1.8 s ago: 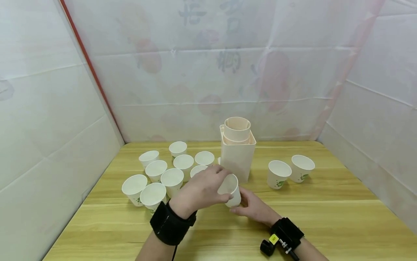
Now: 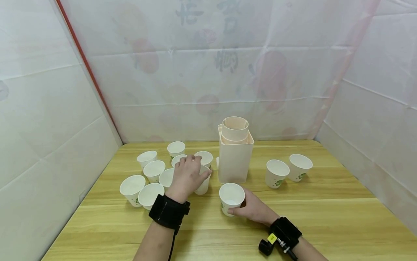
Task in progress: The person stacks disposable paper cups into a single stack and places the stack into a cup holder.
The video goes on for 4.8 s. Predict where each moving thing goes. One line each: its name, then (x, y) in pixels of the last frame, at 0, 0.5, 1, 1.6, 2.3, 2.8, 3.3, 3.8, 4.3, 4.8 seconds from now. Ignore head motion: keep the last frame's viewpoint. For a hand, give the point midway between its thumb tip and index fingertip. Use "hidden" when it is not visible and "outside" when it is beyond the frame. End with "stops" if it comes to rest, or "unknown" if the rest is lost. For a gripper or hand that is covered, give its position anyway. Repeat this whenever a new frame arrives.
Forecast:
white paper cup with green logo: (231, 200) (231, 200) (231, 200) (231, 200) (231, 203) (231, 206) (231, 208) (230, 211) (230, 211) (230, 206)
white paper cup with green logo: (203, 181) (203, 181) (204, 181) (209, 176) (231, 178) (238, 189) (239, 193) (240, 195) (238, 194) (232, 194)
left hand: (208, 167) (209, 170) (209, 176) (215, 168) (237, 168) (245, 184) (243, 194) (241, 199) (240, 197) (208, 171)

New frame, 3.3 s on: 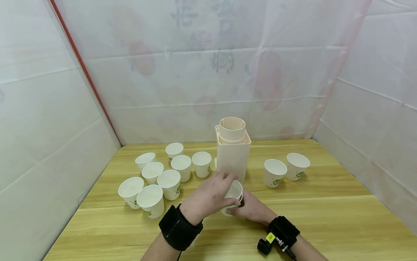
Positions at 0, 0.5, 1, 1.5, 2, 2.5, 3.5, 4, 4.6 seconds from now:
white paper cup with green logo: (169, 184) (169, 184) (169, 184) (169, 184) (169, 184) (173, 186) (181, 183) (200, 177) (220, 174)
left hand: (240, 194) (239, 199) (237, 197) (206, 171) (178, 176) (177, 183) (184, 177) (202, 171) (223, 168)

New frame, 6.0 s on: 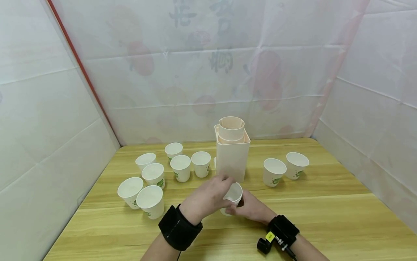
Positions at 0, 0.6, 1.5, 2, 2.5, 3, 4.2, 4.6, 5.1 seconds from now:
white paper cup with green logo: (150, 202) (150, 202) (150, 202) (150, 202) (150, 203) (152, 203) (178, 190) (196, 174) (224, 177)
left hand: (237, 196) (237, 198) (212, 187) (169, 183) (157, 188) (162, 189) (184, 176) (202, 161) (231, 168)

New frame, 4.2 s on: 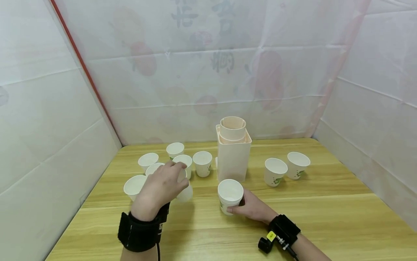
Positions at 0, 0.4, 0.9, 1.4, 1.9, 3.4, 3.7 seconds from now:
white paper cup with green logo: (183, 188) (202, 172) (228, 176) (232, 182) (236, 188) (231, 190) (231, 190)
left hand: (186, 175) (204, 161) (233, 168) (240, 180) (244, 187) (220, 166) (205, 161)

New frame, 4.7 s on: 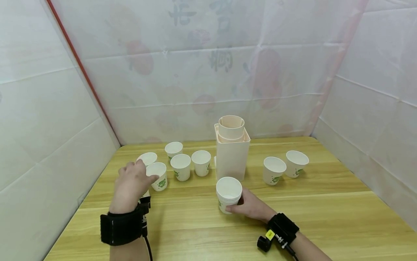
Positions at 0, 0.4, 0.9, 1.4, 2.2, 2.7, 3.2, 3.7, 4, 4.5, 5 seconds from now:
white paper cup with green logo: (143, 194) (143, 193) (144, 193) (145, 193) (160, 185) (189, 169) (215, 166) (230, 175) (231, 178) (235, 183) (238, 190)
left hand: (151, 176) (144, 180) (143, 184) (140, 183) (161, 172) (191, 161) (218, 160) (235, 170) (238, 176) (242, 184) (241, 193)

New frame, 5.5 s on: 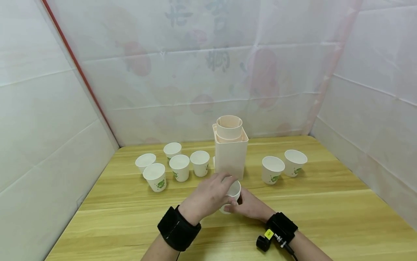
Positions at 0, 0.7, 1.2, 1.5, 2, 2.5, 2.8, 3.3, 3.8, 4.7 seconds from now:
white paper cup with green logo: (155, 177) (155, 177) (155, 177) (155, 177) (155, 177) (159, 178) (159, 179) (162, 177) (166, 168) (196, 167)
left hand: (240, 192) (224, 173) (196, 157) (182, 156) (169, 162) (165, 169) (164, 170) (165, 168) (169, 162) (200, 157)

